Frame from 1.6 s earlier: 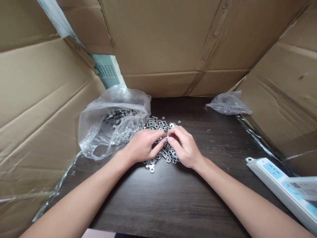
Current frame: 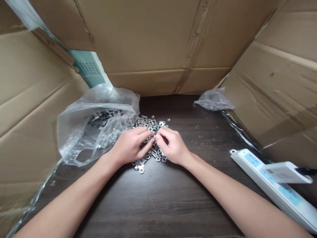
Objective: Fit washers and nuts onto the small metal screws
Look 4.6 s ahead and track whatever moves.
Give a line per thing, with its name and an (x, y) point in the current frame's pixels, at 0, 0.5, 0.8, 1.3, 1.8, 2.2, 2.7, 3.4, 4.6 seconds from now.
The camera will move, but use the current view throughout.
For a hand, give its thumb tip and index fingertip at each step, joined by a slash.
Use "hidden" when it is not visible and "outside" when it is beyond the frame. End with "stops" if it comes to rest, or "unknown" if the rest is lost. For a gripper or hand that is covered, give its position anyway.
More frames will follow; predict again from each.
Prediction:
right hand: (157, 135)/(163, 144) (157, 133)/(166, 144) (156, 134)/(161, 144) (156, 136)/(156, 140) (156, 137)/(154, 136) (158, 133)/(159, 141) (157, 136)/(156, 137) (157, 136)/(158, 138) (158, 134)/(158, 139)

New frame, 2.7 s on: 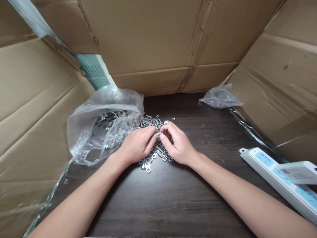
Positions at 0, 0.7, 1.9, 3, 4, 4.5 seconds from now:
right hand: (162, 135)/(161, 136) (162, 135)/(163, 137) (163, 134)/(163, 138) (162, 134)/(163, 139) (163, 133)/(168, 143) (164, 134)/(166, 142)

